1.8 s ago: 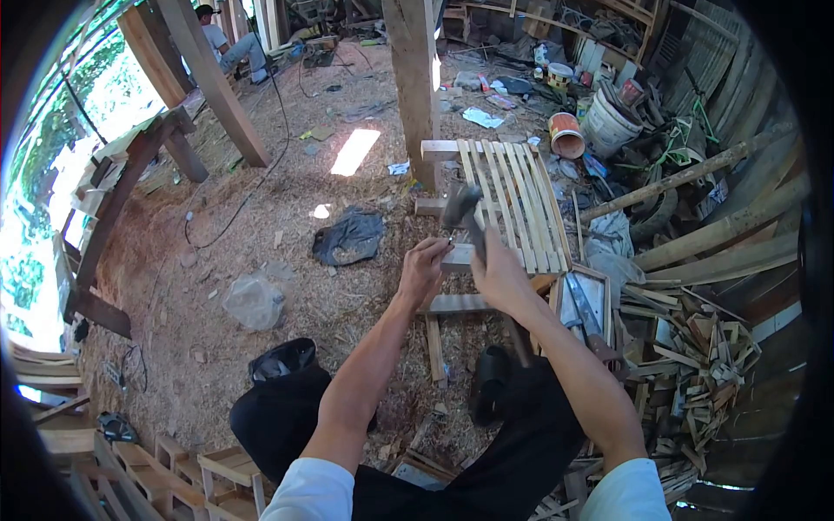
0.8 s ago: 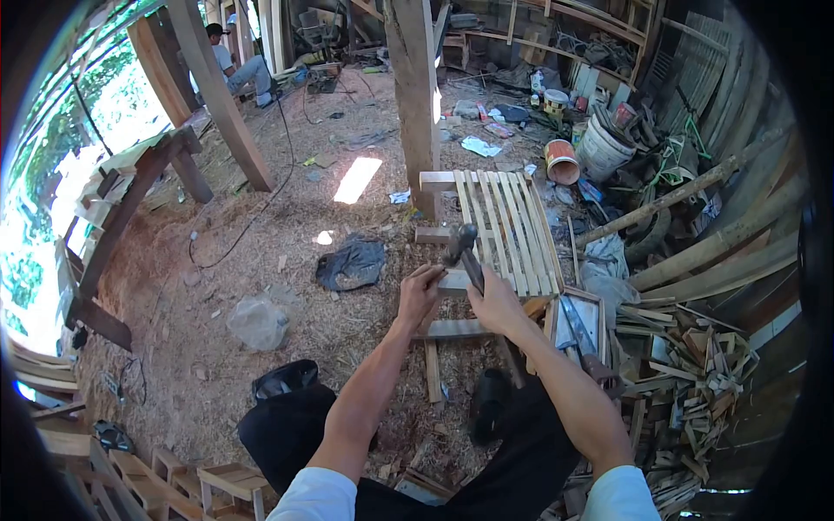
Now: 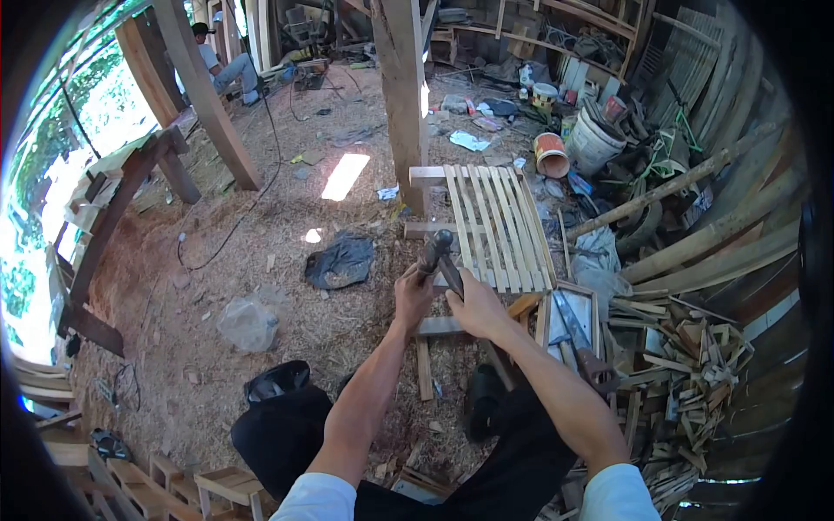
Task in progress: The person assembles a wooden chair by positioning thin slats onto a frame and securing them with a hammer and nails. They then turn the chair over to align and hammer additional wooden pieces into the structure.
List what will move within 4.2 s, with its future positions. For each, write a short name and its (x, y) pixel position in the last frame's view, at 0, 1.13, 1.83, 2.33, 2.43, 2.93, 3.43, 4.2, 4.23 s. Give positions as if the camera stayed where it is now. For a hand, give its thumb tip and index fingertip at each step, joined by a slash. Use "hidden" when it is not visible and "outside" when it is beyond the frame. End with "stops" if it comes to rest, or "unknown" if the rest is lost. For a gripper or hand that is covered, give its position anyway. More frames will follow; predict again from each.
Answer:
ball-peen hammer: (452, 276) (491, 278) (529, 288) (531, 299) (530, 299) (534, 296) (520, 277) (492, 320) (491, 321)
slatted wooden chair frame: (487, 234) (486, 241) (487, 228) (488, 233) (486, 237) (471, 228) (406, 236) (408, 249) (409, 249)
loose wooden stick: (424, 367) (424, 367) (424, 367) (424, 367) (424, 367) (424, 367) (424, 367) (421, 348) (422, 348)
left hand: (435, 271)/(434, 265) (431, 278)/(425, 271) (423, 228)/(423, 220) (432, 189)/(430, 168) (432, 191)/(431, 171) (392, 188)/(379, 170) (326, 260)/(304, 249) (422, 365)/(412, 346) (425, 370)/(413, 351)
right hand: (452, 292)/(462, 283) (490, 290)/(501, 282) (513, 281)/(516, 289) (527, 281)/(528, 284) (527, 279)/(533, 280) (543, 272)/(538, 271) (508, 260)/(511, 263) (475, 307)/(478, 306) (476, 306)/(477, 307)

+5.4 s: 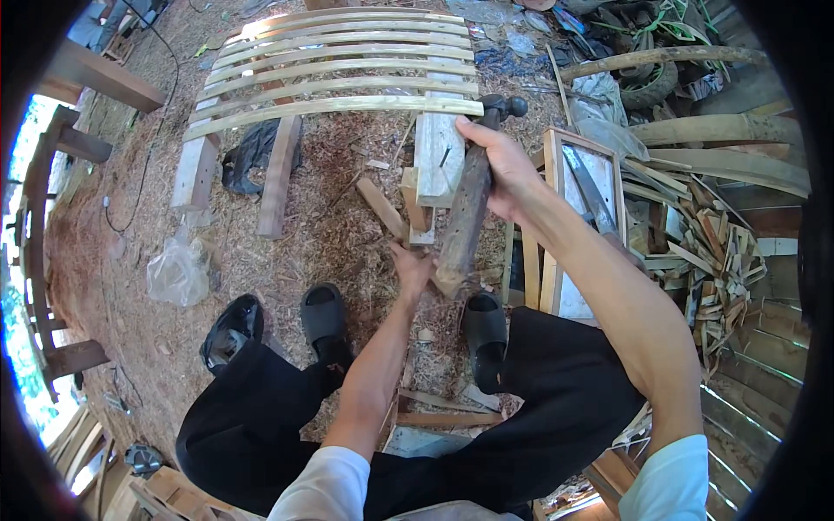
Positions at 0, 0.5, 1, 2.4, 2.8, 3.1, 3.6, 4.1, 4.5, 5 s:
ball-peen hammer: (473, 182) (490, 171) (500, 160) (521, 212) (540, 211) (553, 216) (550, 217) (539, 210) (523, 206) (494, 189)
slatted wooden chair frame: (339, 85) (351, 70) (353, 63) (326, 95) (336, 85) (346, 89) (345, 91) (332, 97) (323, 93) (378, 86)
loose wooden stick: (397, 228) (417, 207) (438, 231) stops
left hand: (428, 258)/(402, 243) (414, 251)/(400, 229) (414, 227)/(417, 213) (445, 215)/(435, 186) (467, 208)/(461, 174) (468, 211)/(466, 176) (468, 212)/(468, 177) (455, 208)/(459, 177) (448, 223)/(440, 177) (470, 225)/(447, 161)
right hand: (457, 121)/(447, 132) (469, 107)/(458, 119) (476, 100)/(465, 114) (485, 175)/(472, 183) (512, 179)/(512, 188) (512, 180)/(513, 185) (506, 180)/(510, 181) (497, 180)/(497, 182) (483, 178)/(484, 178) (467, 174)/(475, 175)

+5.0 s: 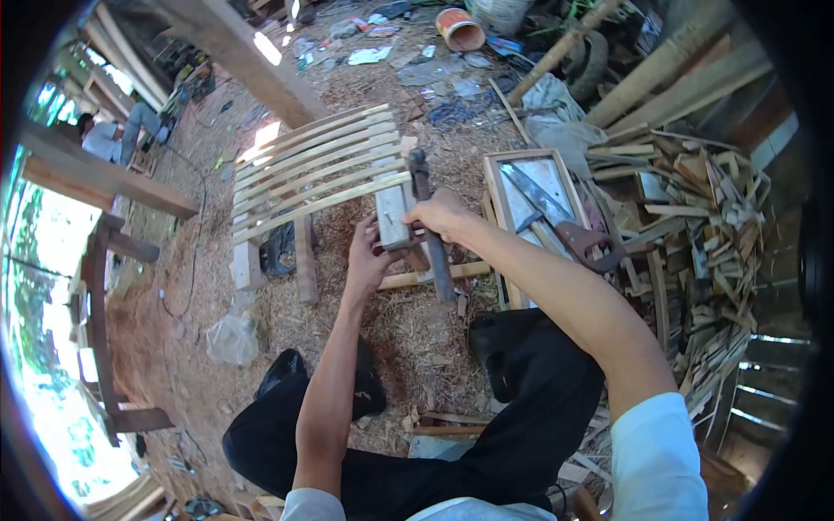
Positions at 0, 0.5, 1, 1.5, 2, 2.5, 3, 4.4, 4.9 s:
ball-peen hammer: (429, 221) (431, 223) (451, 214) (450, 223) (440, 224) (441, 224) (430, 222) (475, 196) (428, 240)
left hand: (407, 251)/(381, 213) (391, 232)/(387, 220) (410, 231)/(398, 225) (402, 264)/(387, 238) (407, 248)/(394, 231) (411, 247)/(397, 231) (404, 249)/(395, 226) (401, 239)/(393, 209) (398, 241)/(389, 208)
right hand: (402, 217)/(414, 216) (403, 217)/(414, 217) (417, 212)/(427, 211) (427, 216)/(438, 209) (419, 216)/(439, 210) (419, 215)/(438, 209) (410, 217)/(424, 210) (452, 186)/(463, 188) (411, 250)/(431, 244)

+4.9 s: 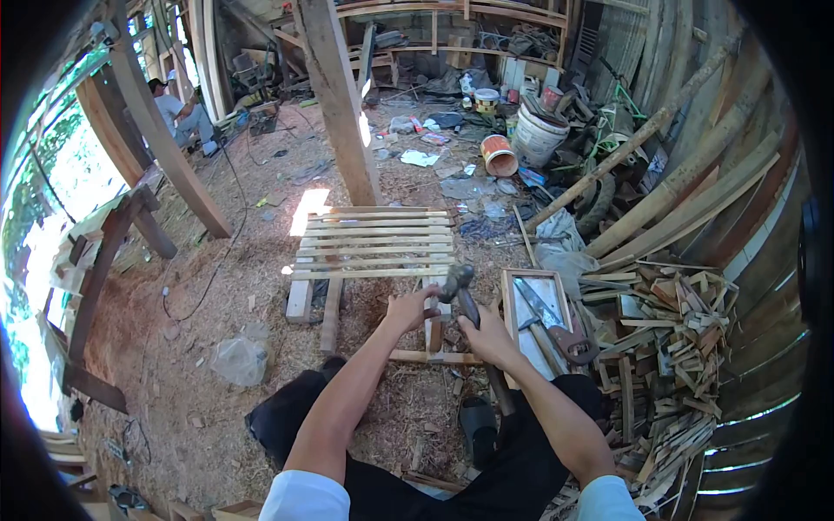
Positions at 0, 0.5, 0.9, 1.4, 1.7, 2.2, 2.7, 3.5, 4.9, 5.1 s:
ball-peen hammer: (472, 313) (472, 305) (472, 299) (466, 293) (497, 265) (507, 264) (507, 288) (513, 285) (464, 308) (477, 270)
left hand: (440, 314)/(436, 289) (440, 312)/(438, 287) (440, 315)/(437, 290) (442, 316)/(437, 291) (434, 323)/(435, 293) (387, 311)/(386, 296) (395, 300)/(389, 292) (414, 267)/(412, 262) (424, 254)/(416, 232) (424, 254)/(416, 233)
right hand: (461, 316)/(471, 316) (464, 300)/(476, 301) (462, 302)/(476, 298) (458, 302)/(469, 300) (486, 269)/(498, 274) (497, 267)/(501, 278) (494, 278)/(498, 289) (502, 283)/(507, 293) (456, 306)/(467, 306) (464, 276)/(478, 279)

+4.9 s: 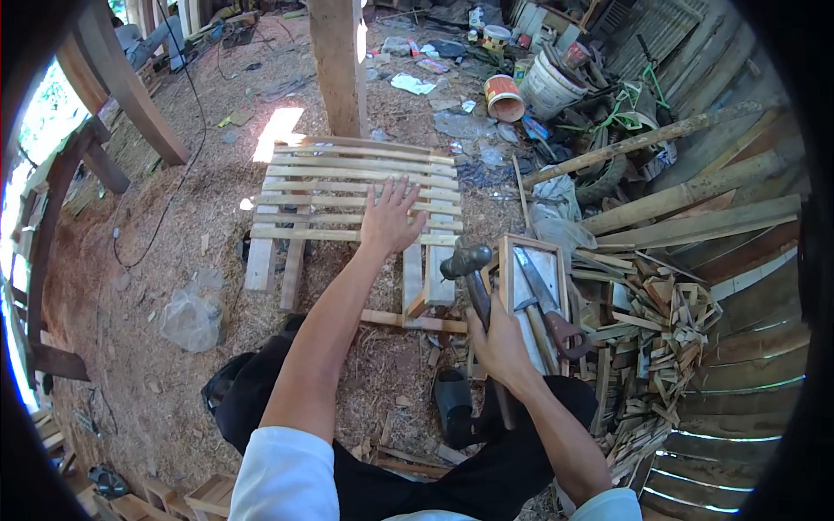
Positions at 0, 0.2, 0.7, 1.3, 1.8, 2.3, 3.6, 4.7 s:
ball-peen hammer: (482, 310) (520, 276) (520, 279) (507, 295) (485, 309) (478, 319) (524, 296) (485, 322)
right hand: (473, 307)/(484, 306) (503, 284)/(516, 286) (501, 289)/(513, 286) (490, 297)/(499, 294) (483, 313)/(494, 309) (477, 313)/(490, 312) (509, 298)/(512, 309) (473, 357)/(478, 366)

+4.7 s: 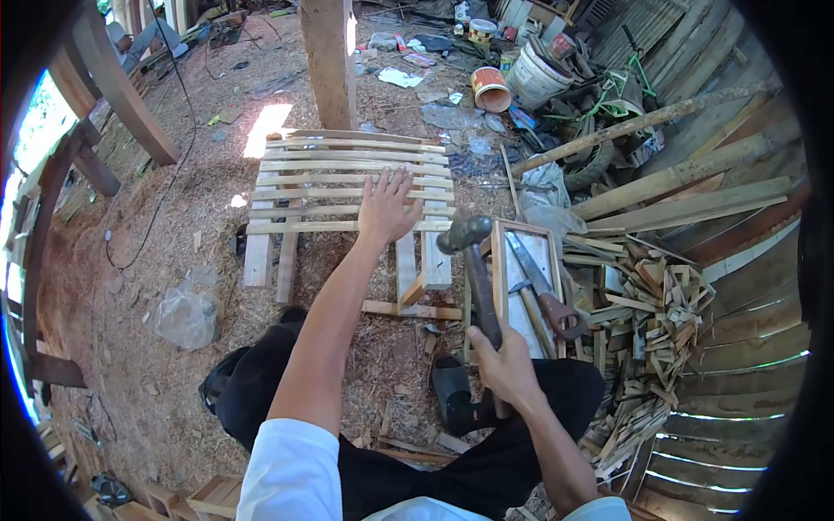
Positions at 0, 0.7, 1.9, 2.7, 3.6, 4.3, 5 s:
ball-peen hammer: (482, 297) (555, 261) (476, 310) (547, 270) (507, 287) (582, 251) (473, 313)
right hand: (472, 332)/(477, 343) (521, 303)/(513, 318) (467, 332)/(474, 342) (522, 309)/(513, 338) (498, 317)/(499, 332) (532, 287)/(520, 316) (474, 321)/(479, 340)

